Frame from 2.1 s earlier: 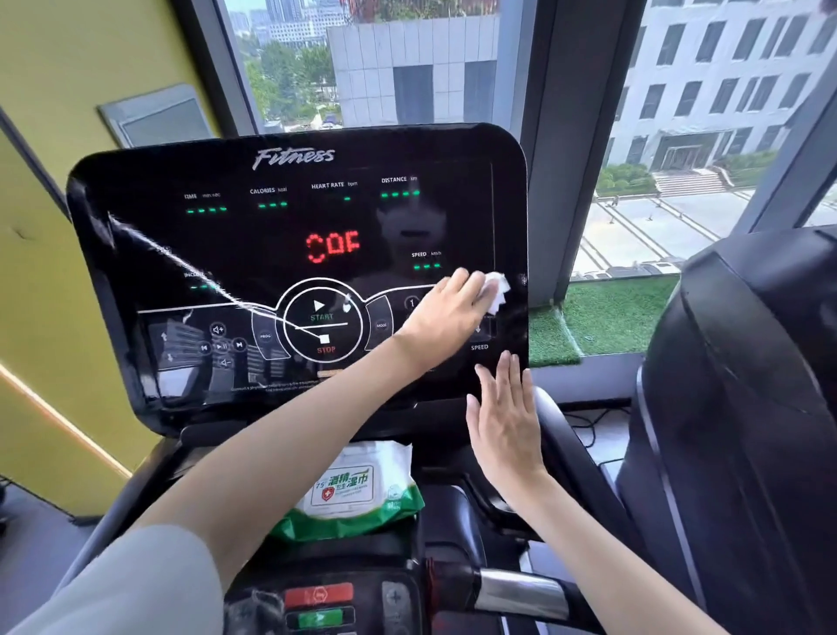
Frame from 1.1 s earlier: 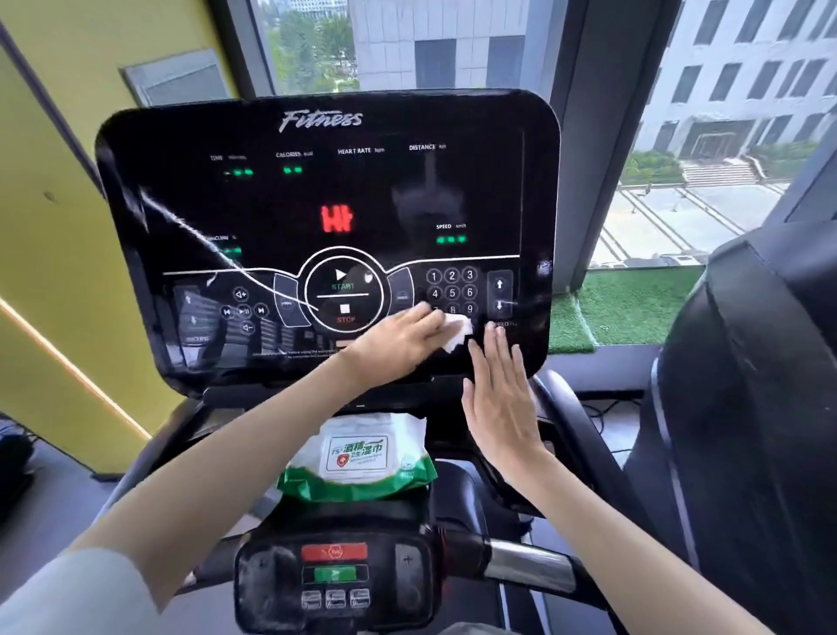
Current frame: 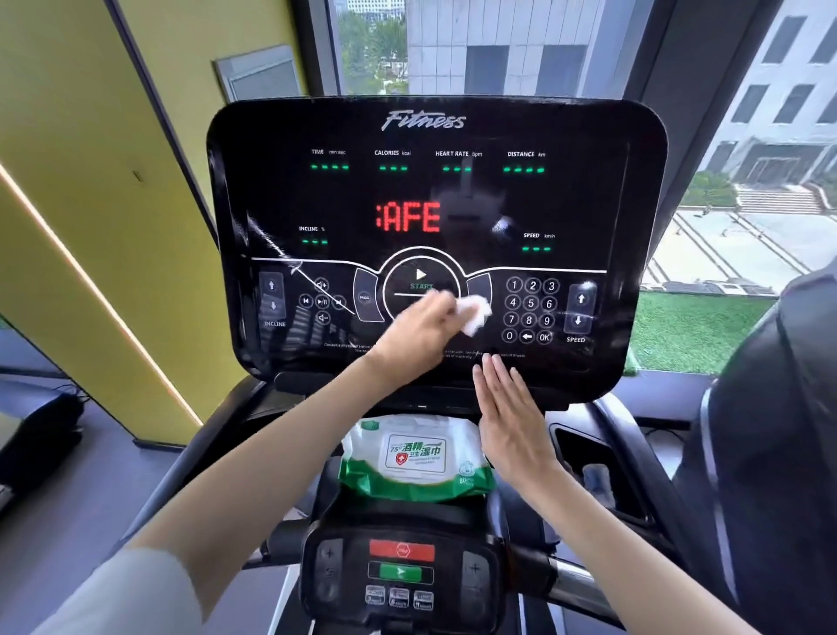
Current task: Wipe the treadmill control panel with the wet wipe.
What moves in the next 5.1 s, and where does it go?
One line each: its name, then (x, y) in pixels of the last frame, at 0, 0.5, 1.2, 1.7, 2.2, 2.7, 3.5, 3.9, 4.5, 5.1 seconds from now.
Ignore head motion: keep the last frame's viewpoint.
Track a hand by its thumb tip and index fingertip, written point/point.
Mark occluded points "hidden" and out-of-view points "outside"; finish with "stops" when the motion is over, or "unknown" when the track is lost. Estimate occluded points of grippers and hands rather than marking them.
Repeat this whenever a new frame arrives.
white wet wipe: (472, 313) (414, 254) (416, 315) (392, 325) (370, 324) (387, 323) (351, 336) (360, 340) (236, 260) (347, 284)
left hand: (433, 322)/(469, 304) (389, 278)/(412, 250) (415, 321)/(423, 301) (401, 326)/(388, 317) (366, 328)/(363, 319) (401, 332)/(384, 323) (353, 334)/(357, 320) (367, 328)/(368, 323) (236, 257)/(235, 264) (314, 312)/(338, 279)
right hand: (490, 407)/(485, 365) (490, 411)/(484, 364) (436, 305)/(422, 308) (416, 298)/(388, 316) (389, 320)/(382, 332) (388, 329)/(388, 332) (373, 329)/(370, 325) (374, 336)/(370, 325) (382, 357)/(371, 329) (351, 370)/(378, 347)

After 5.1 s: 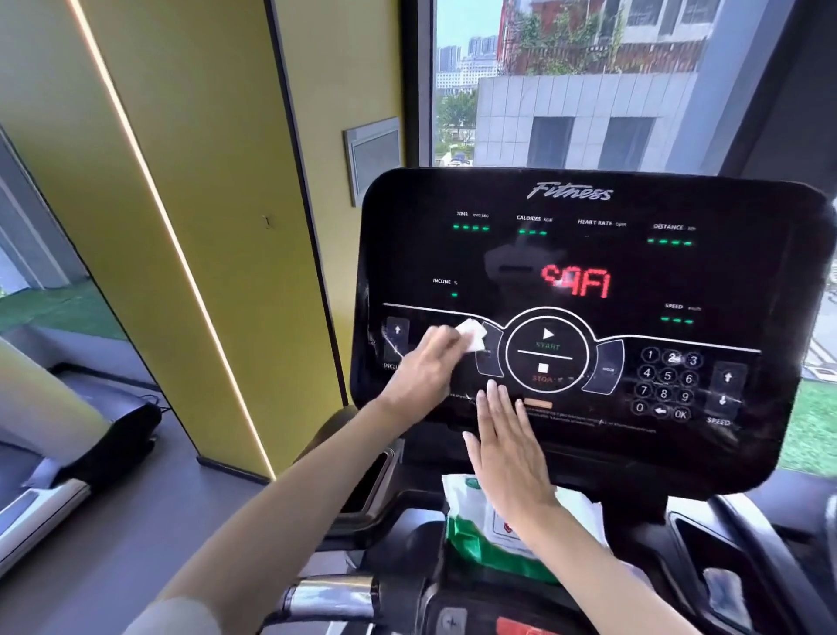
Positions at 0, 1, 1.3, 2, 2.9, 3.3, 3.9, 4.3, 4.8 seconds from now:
white wet wipe: (471, 335) (426, 365) (447, 372) (506, 361) (493, 345) (481, 406) (517, 426) (532, 394) (494, 302)
left hand: (435, 359)/(463, 330) (400, 392)/(423, 367) (429, 391)/(449, 371) (461, 372)/(506, 359) (453, 362)/(493, 346) (434, 410)/(481, 408) (464, 420)/(511, 423) (481, 395)/(529, 394) (476, 339)/(505, 310)
right hand: (471, 422)/(491, 401) (469, 441)/(486, 392) (469, 442)/(487, 393) (504, 448)/(523, 402) (501, 451)/(522, 404) (502, 450)/(522, 404) (549, 467)/(562, 419) (574, 501)/(563, 431) (566, 492)/(560, 436)

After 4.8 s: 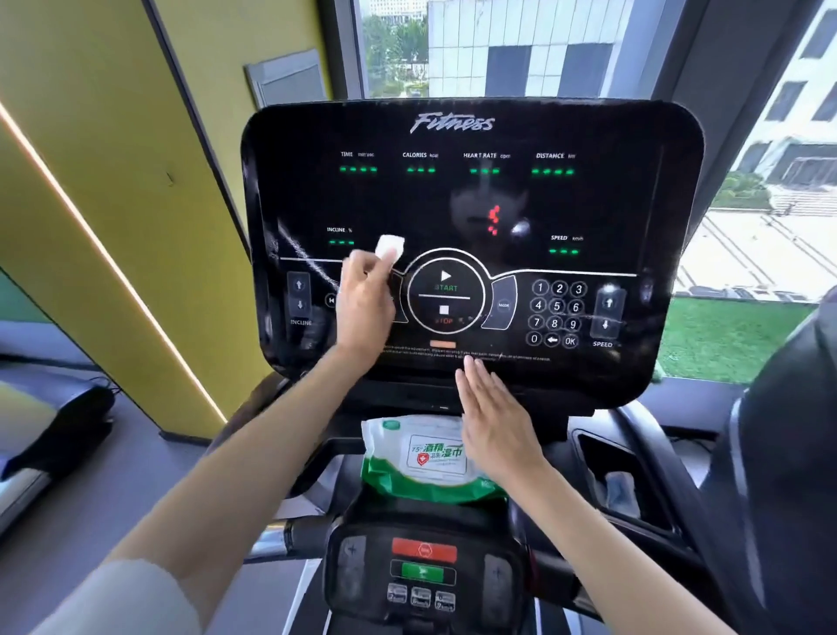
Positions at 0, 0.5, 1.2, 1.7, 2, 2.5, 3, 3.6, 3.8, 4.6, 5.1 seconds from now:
white wet wipe: (390, 249) (472, 264) (424, 263) (503, 334) (446, 188) (447, 230) (443, 322) (511, 360) (454, 348) (437, 324) (300, 295)
left hand: (376, 288)/(401, 256) (446, 300)/(482, 267) (397, 290)/(428, 260) (451, 347)/(503, 332) (426, 232)/(449, 196) (410, 262)/(452, 235) (401, 317)/(442, 327) (466, 372)/(510, 361) (412, 368)/(453, 352) (422, 344)/(438, 322) (298, 310)/(304, 300)
right hand: (473, 424)/(466, 373) (491, 424)/(493, 379) (495, 421)/(493, 387) (492, 422)/(493, 390) (493, 442)/(491, 391) (509, 433)/(507, 380) (544, 429)/(535, 386) (541, 426)/(533, 387) (535, 437)/(533, 389) (470, 426)/(468, 374) (421, 425)/(407, 380)

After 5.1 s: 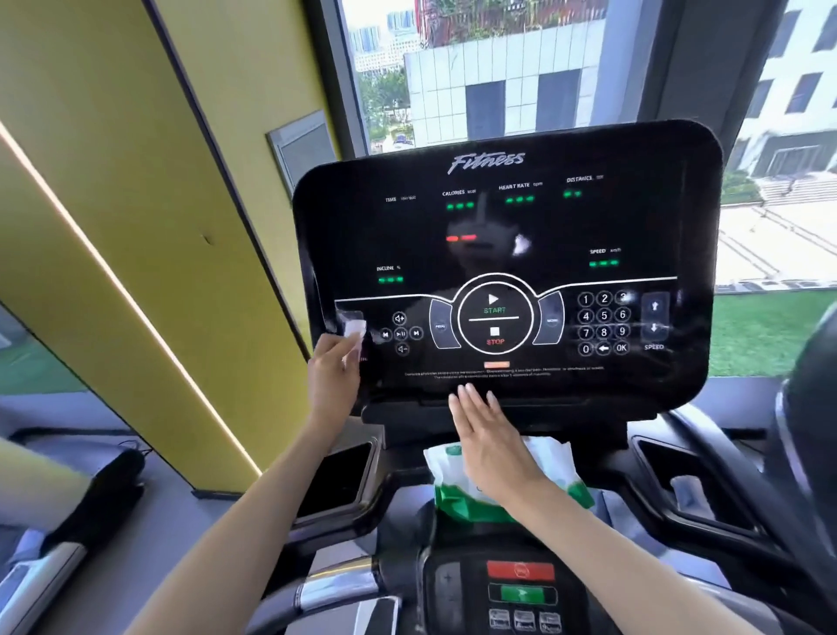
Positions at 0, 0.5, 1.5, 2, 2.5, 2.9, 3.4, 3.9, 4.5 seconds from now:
white wet wipe: (354, 333) (376, 318) (322, 227) (372, 206) (658, 172) (675, 258) (633, 365) (464, 237) (453, 260)
left hand: (354, 347)/(359, 337) (357, 350)/(379, 318) (325, 261)/(327, 230) (382, 252)/(372, 207) (606, 220)/(650, 174) (625, 279)/(665, 266) (593, 373)/(633, 369) (438, 273)/(465, 242) (433, 298)/(455, 269)
right hand: (486, 446)/(465, 403) (476, 461)/(461, 408) (514, 354)/(508, 292) (575, 338)/(585, 283) (649, 351)/(671, 293) (634, 379)/(657, 330) (639, 418)/(645, 382) (565, 402)/(575, 362) (541, 401)/(543, 358)

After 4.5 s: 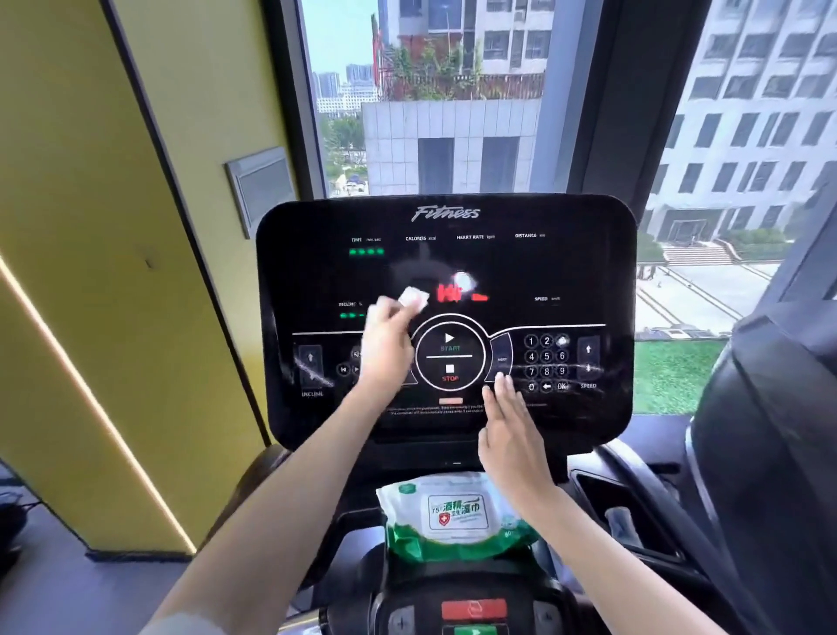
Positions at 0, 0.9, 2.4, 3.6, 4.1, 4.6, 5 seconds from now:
white wet wipe: (413, 300) (498, 337) (444, 369) (448, 288) (464, 253) (573, 421) (576, 291)
left hand: (392, 334)/(415, 308) (469, 331)/(494, 328) (439, 406)/(441, 380) (446, 310)/(442, 281) (455, 283)/(462, 248) (536, 409)/(571, 415) (544, 326)/(574, 296)
right hand: (492, 437)/(494, 395) (517, 400)/(510, 360) (507, 440)/(494, 406) (600, 438)/(587, 419) (608, 428)/(596, 409) (623, 440)/(611, 428) (620, 444)/(611, 441)

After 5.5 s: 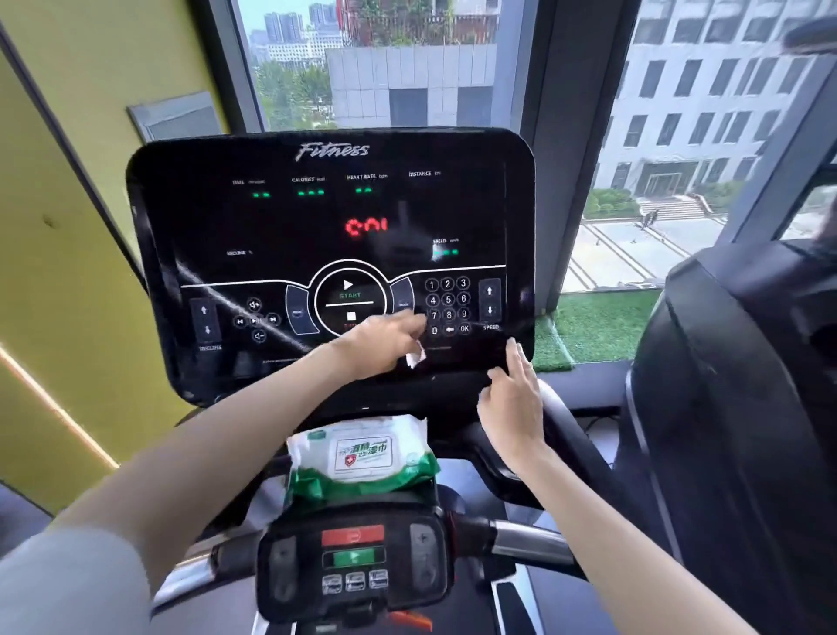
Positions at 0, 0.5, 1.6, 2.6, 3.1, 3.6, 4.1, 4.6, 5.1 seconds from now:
white wet wipe: (416, 355) (259, 279) (215, 220) (226, 232) (241, 209) (269, 271) (279, 347) (235, 297) (199, 334)
left hand: (386, 349)/(413, 360) (232, 308)/(263, 282) (214, 234)/(220, 208) (235, 246)/(232, 230) (218, 227)/(228, 213) (233, 287)/(248, 278) (251, 349)/(260, 346) (225, 319)/(225, 306) (186, 358)/(189, 347)
right hand: (496, 385)/(490, 379) (383, 392)/(382, 364) (305, 276)/(297, 261) (249, 214)/(219, 236) (286, 255)/(283, 240) (310, 278)/(305, 257) (317, 298)/(312, 287) (345, 311)/(332, 308) (358, 358)/(347, 356)

